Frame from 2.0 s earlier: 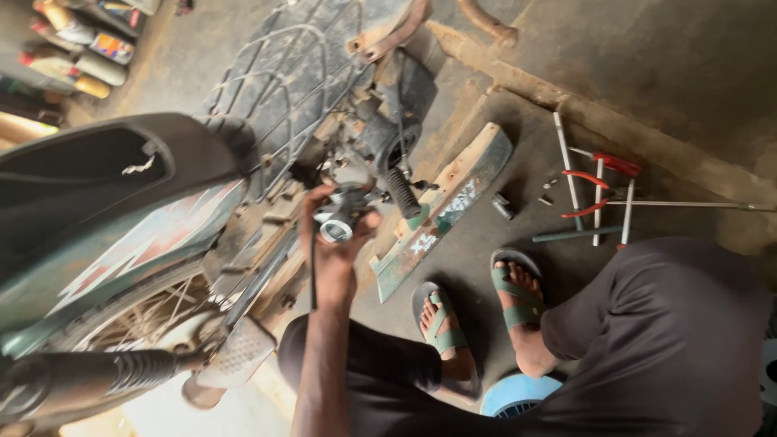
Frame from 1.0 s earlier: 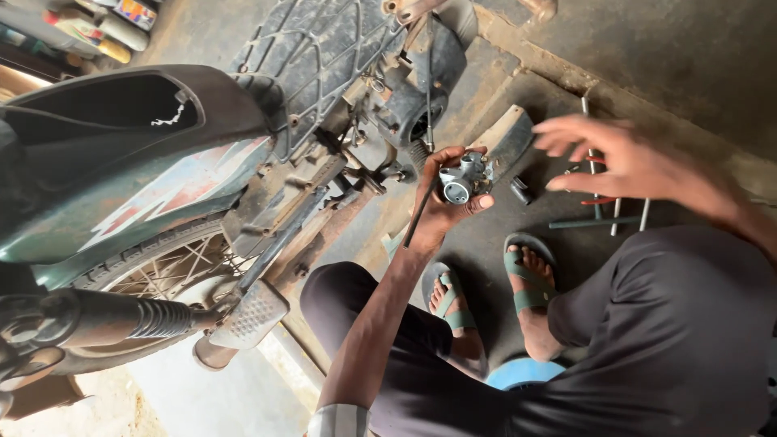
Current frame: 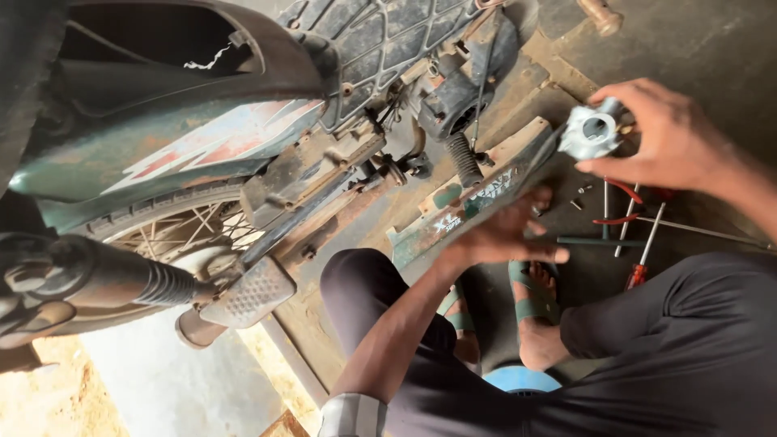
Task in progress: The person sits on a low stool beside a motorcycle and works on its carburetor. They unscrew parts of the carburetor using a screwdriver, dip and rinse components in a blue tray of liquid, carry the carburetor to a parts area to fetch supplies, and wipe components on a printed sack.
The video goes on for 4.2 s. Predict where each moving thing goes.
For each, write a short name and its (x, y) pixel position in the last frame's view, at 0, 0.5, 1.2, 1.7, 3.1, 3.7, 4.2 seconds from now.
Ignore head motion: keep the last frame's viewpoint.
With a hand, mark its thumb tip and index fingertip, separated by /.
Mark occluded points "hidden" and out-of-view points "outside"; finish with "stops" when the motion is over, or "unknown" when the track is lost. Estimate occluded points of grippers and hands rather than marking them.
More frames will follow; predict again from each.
metal carburetor with black hose: (595, 130) (577, 204) (562, 211) (566, 209) (546, 209) stops
left hand: (563, 251)/(540, 182) (491, 279)/(494, 234) (492, 280)/(492, 236) (491, 276)/(491, 234) (526, 252)/(536, 200) (545, 203)/(514, 179) (345, 253)/(354, 243)
right hand: (587, 170)/(597, 103) (567, 220)/(582, 187) (558, 227)/(568, 191) (557, 223)/(569, 191) (657, 251)/(633, 232) (544, 181)/(561, 158) outside

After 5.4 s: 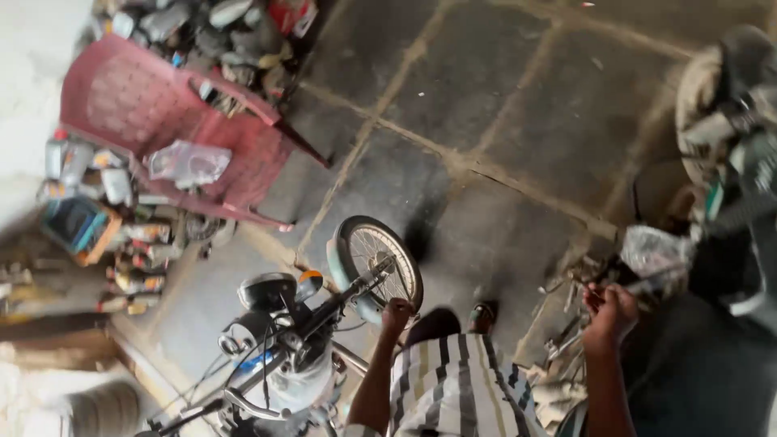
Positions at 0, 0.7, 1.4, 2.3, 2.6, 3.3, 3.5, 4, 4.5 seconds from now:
left hand: (411, 299)/(407, 297) (396, 152)/(391, 161) (416, 44)/(414, 50) outside outside outside outside outside outside
right hand: (610, 284)/(606, 279) (588, 153)/(587, 156) outside outside outside outside outside outside outside

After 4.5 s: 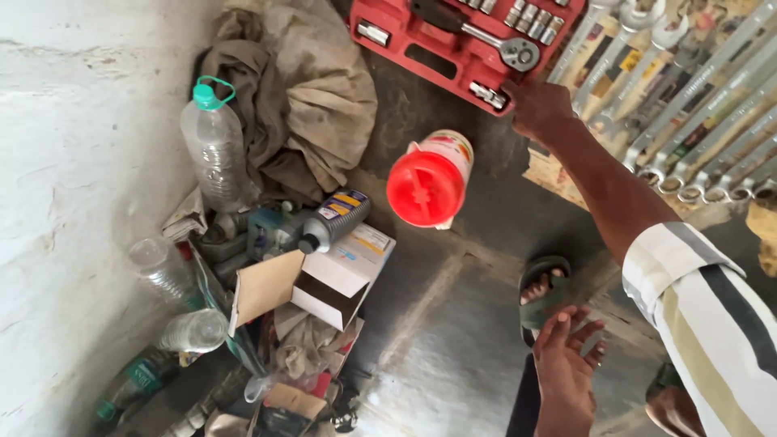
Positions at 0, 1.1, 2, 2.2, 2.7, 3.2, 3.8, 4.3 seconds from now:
left hand: (564, 311)/(571, 309) (527, 311)/(536, 300) outside outside outside outside outside outside
right hand: (516, 105)/(500, 82) (527, 172)/(536, 158) outside outside outside outside outside outside

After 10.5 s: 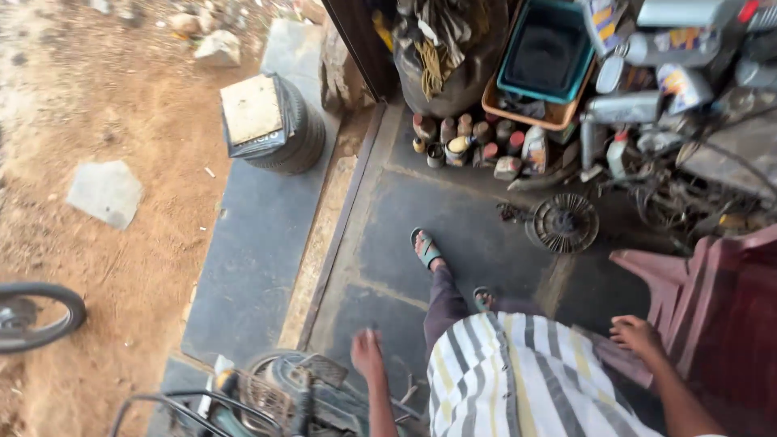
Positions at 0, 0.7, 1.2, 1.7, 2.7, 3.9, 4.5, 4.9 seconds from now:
yellow squeeze bottle with blue nozzle: (458, 147) (458, 147) (466, 143) (460, 144) (455, 196) (431, 195) (445, 187) (440, 193)
grey cloth rag: (523, 107) (523, 107) (523, 107) (523, 107) (523, 107) (523, 107) (520, 99) (543, 114)
left hand: (369, 334)/(371, 335) (375, 296)/(372, 307) unknown
right hand: (606, 318)/(602, 318) (534, 210)/(534, 211) (475, 146)/(482, 134) (471, 151)/(476, 148) (462, 204)/(469, 203) (560, 108)/(560, 113) (544, 101)/(545, 102) (566, 99)/(567, 99)

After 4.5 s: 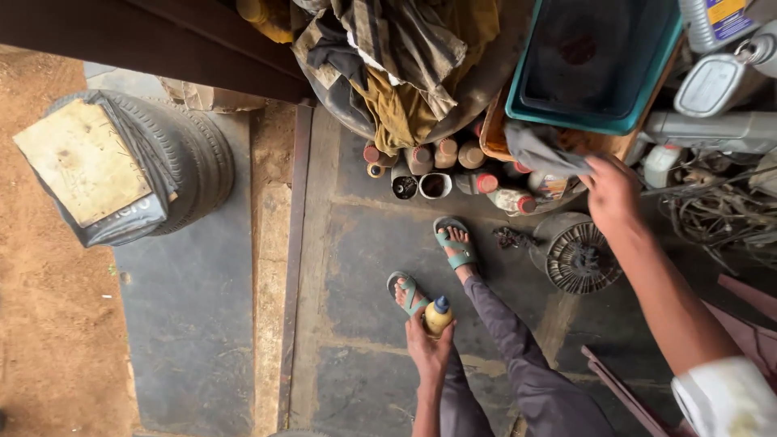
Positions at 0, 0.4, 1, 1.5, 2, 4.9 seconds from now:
yellow squeeze bottle with blue nozzle: (438, 316) (432, 322) (422, 334) (389, 372) outside outside
grey cloth rag: (546, 153) (590, 187) (568, 150) (566, 163) (482, 322) hidden
dark blue plastic tray: (591, 57) (591, 57) (585, 50) (587, 55) (452, 242) hidden
left hand: (452, 321)/(424, 307) (444, 327)/(417, 314) (439, 336)/(411, 327) (399, 360)/(379, 362) (327, 419)/(301, 417) outside
right hand: (590, 158)/(589, 155) (630, 156)/(629, 153) (599, 106)/(597, 113) (605, 127)/(601, 124) (502, 285)/(502, 289) unknown

